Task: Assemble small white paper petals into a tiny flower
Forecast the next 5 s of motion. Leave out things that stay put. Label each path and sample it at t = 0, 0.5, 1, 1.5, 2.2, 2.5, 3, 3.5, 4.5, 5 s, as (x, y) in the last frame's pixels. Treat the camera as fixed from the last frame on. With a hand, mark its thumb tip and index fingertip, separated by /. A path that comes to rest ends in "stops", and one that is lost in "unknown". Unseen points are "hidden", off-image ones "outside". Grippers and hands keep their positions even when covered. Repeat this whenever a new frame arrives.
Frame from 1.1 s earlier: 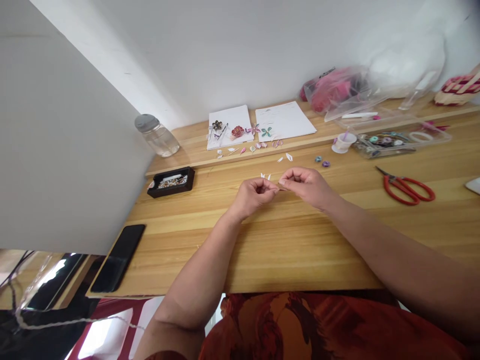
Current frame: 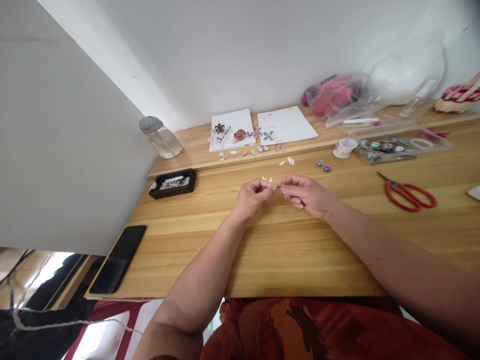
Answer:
left hand: (280, 185)/(274, 191) (279, 184)/(273, 189) (280, 185)/(275, 189) (279, 185)/(274, 189) (274, 182)/(270, 187) (273, 185)/(269, 188) (281, 195)/(274, 198) (282, 195)/(276, 197) (282, 197)/(276, 200) (273, 181)/(266, 187)
right hand: (279, 190)/(281, 187) (276, 184)/(283, 188) (277, 183)/(284, 186) (276, 184)/(285, 187) (275, 188)/(279, 190) (278, 193)/(277, 193) (281, 188)/(281, 189) (277, 189)/(280, 191) (280, 188)/(281, 191) (274, 196)/(277, 198)

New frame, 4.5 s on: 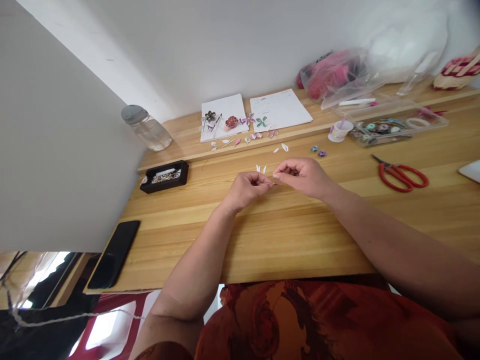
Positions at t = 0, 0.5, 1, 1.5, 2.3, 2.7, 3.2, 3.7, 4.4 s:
left hand: (276, 184)/(270, 188) (266, 169)/(260, 175) (277, 181)/(270, 185) (278, 182)/(271, 186) (267, 172)/(262, 176) (276, 186)/(270, 188) (266, 171)/(262, 175) (277, 184)/(274, 186) (266, 169)/(262, 172)
right hand: (273, 176)/(275, 178) (268, 183)/(271, 186) (274, 174)/(276, 177) (273, 176)/(276, 178) (267, 186)/(271, 189) (273, 178)/(276, 180) (269, 184)/(273, 188) (275, 173)/(279, 177) (272, 176)/(273, 179)

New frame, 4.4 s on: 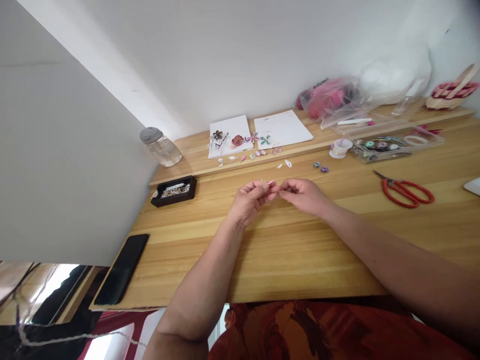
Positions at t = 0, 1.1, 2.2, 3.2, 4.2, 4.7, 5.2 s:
left hand: (270, 185)/(267, 188) (276, 188)/(272, 190) (280, 191)/(276, 191) (278, 189)/(275, 192) (278, 189)/(274, 191) (273, 185)/(270, 190) (271, 185)/(267, 188)

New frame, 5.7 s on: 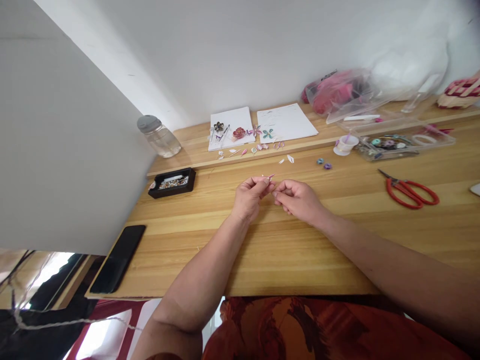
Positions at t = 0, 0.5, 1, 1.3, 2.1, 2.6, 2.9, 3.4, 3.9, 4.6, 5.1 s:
left hand: (271, 179)/(266, 182) (271, 179)/(265, 183) (269, 177)/(264, 183) (270, 177)/(265, 183) (275, 181)/(270, 185) (279, 184)/(273, 187) stops
right hand: (273, 193)/(277, 197) (273, 194)/(276, 197) (283, 181)/(282, 172) (281, 185)/(277, 169) (280, 183)/(277, 172) (277, 184)/(275, 180) (280, 180)/(274, 180) (280, 179)/(275, 183) (280, 181)/(279, 188) (278, 183)/(283, 192) (281, 178)/(277, 182)

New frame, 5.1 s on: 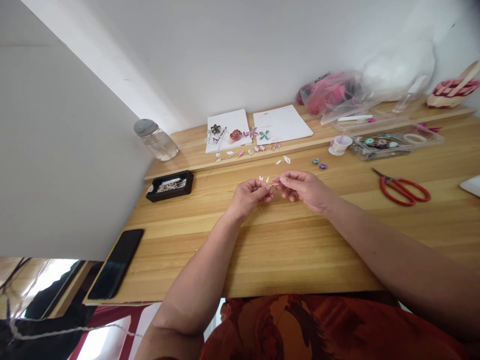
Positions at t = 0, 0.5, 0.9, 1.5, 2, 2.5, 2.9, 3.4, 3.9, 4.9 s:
right hand: (277, 179)/(274, 182) (277, 182)/(274, 186) (276, 183)/(274, 187) (276, 183)/(277, 192) (277, 186)/(278, 194) (277, 180)/(276, 185) (277, 178)/(276, 180) (271, 191)/(271, 178) (272, 184)/(278, 187) (274, 183)/(282, 186)

